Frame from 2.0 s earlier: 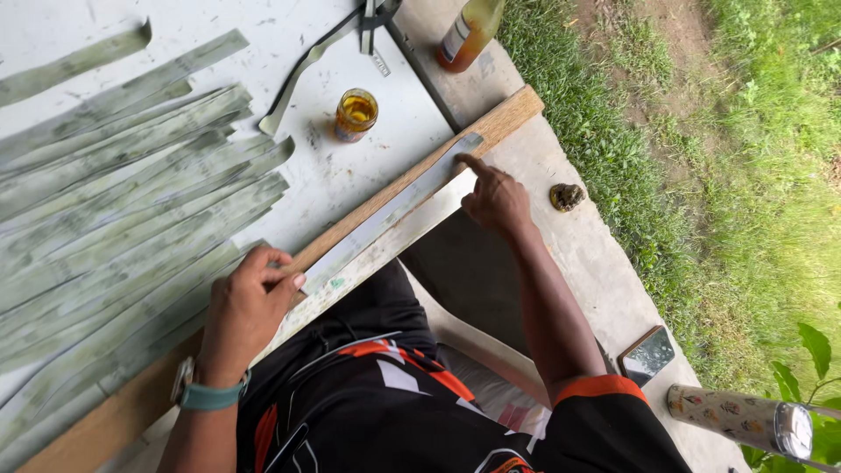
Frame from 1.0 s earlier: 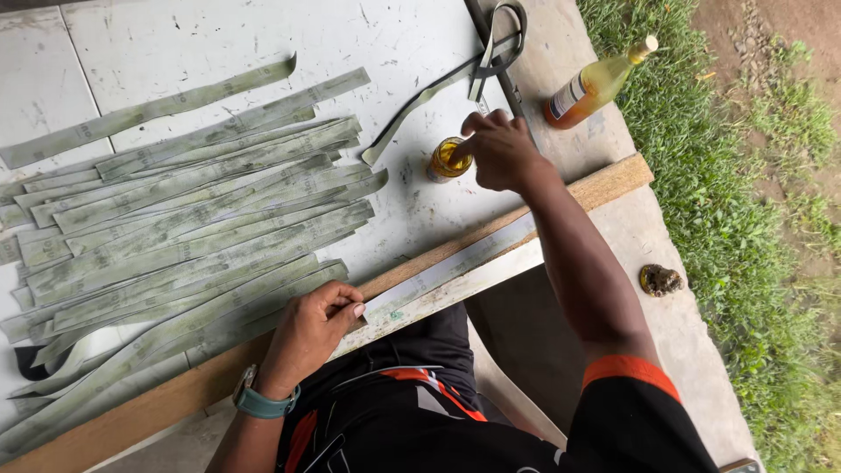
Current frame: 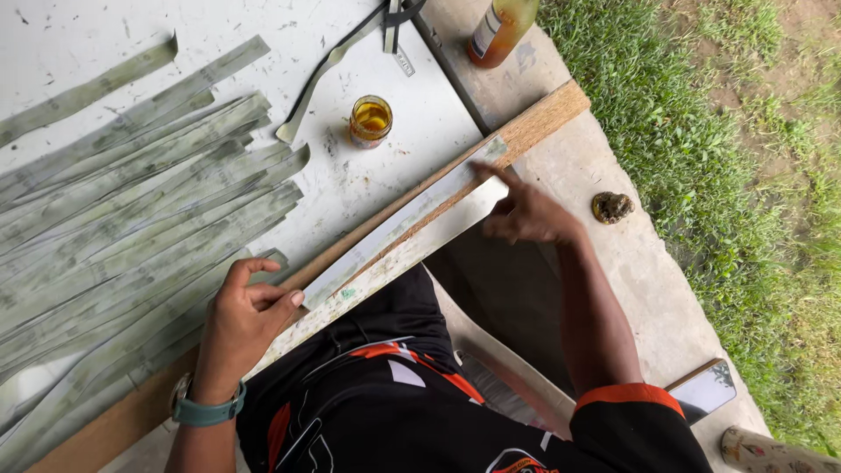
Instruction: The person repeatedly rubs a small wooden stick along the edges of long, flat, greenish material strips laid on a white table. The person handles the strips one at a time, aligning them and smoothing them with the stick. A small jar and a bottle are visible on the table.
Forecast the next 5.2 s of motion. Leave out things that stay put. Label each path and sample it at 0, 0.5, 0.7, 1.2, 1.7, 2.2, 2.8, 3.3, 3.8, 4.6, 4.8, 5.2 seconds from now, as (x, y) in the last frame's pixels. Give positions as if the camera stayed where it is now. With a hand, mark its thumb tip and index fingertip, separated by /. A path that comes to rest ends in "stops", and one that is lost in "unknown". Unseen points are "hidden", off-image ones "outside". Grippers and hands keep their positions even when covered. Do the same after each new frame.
long flat greenish strip: (403, 221) (399, 223) (401, 224) (400, 224) (386, 222) (386, 222) (389, 219) (389, 220) (389, 219) (398, 213) (406, 205) (406, 202)
left hand: (297, 298)/(275, 270) (292, 292)/(271, 267) (290, 290)/(272, 267) (285, 293)/(271, 270) (276, 292)/(259, 268) (274, 292)/(255, 268) (280, 290)/(256, 266) (278, 288)/(258, 265) (276, 291)/(255, 267) (231, 296)/(205, 272) stops
right hand: (481, 237)/(470, 168) (450, 262)/(430, 204) (444, 261)/(418, 196) (472, 227)/(457, 166) (396, 139)/(367, 121) (452, 218)/(429, 128) (371, 286)/(373, 207) (381, 143)/(368, 116) (371, 143)/(363, 108) (329, 354)/(302, 275) (349, 334)/(319, 269) (354, 320)/(327, 266)

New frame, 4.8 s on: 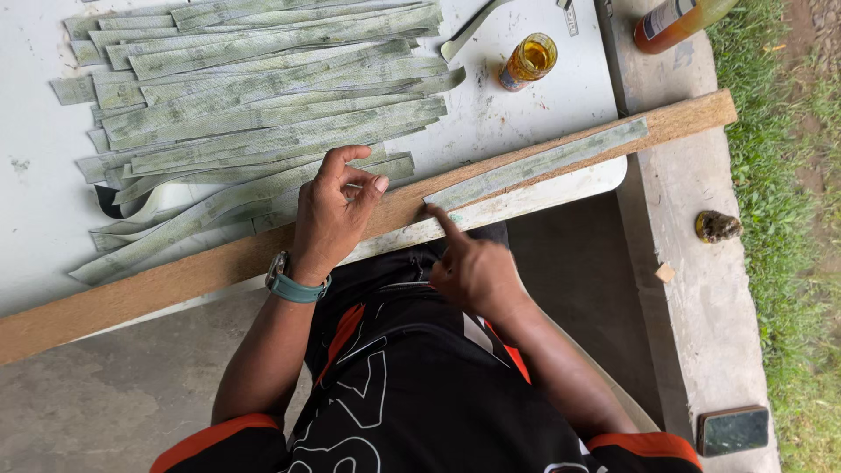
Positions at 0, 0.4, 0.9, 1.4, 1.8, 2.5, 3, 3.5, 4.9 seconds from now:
long flat greenish strip: (536, 164) (530, 165) (520, 171) (520, 171) (526, 160) (510, 169) (521, 175) (530, 161) (566, 158)
left hand: (381, 183)/(363, 155) (381, 180)/(364, 154) (361, 187)/(343, 163) (336, 180)/(314, 159) (340, 182)/(316, 159) (411, 210)/(403, 188) (422, 222)/(410, 196) (411, 213)/(402, 196) (424, 218)/(414, 211)
right hand: (454, 259)/(452, 189) (453, 251)/(449, 193) (521, 98)/(523, 75) (559, 191)/(568, 129) (443, 253)/(425, 189) (485, 234)/(477, 183) (613, 180)/(619, 135) (577, 197)/(565, 150) (549, 219)/(557, 155)

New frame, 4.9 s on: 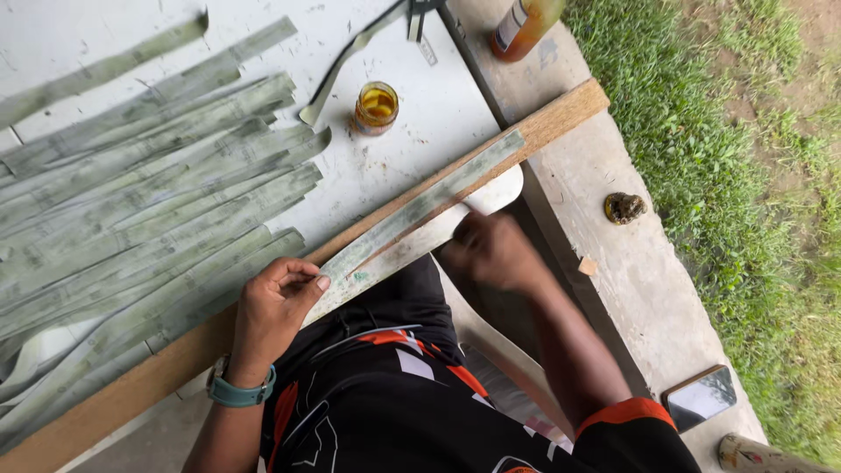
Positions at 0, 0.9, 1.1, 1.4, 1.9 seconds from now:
long flat greenish strip: (420, 208) (58, 307) (90, 242) (53, 233) (53, 233)
left hand: (326, 279)/(318, 273) (48, 279)/(37, 270) outside outside (306, 231)/(302, 206)
right hand: (454, 244)/(444, 182) (385, 173)/(329, 116) (329, 174)/(267, 101) (422, 136)/(435, 74) (605, 204)/(653, 172)

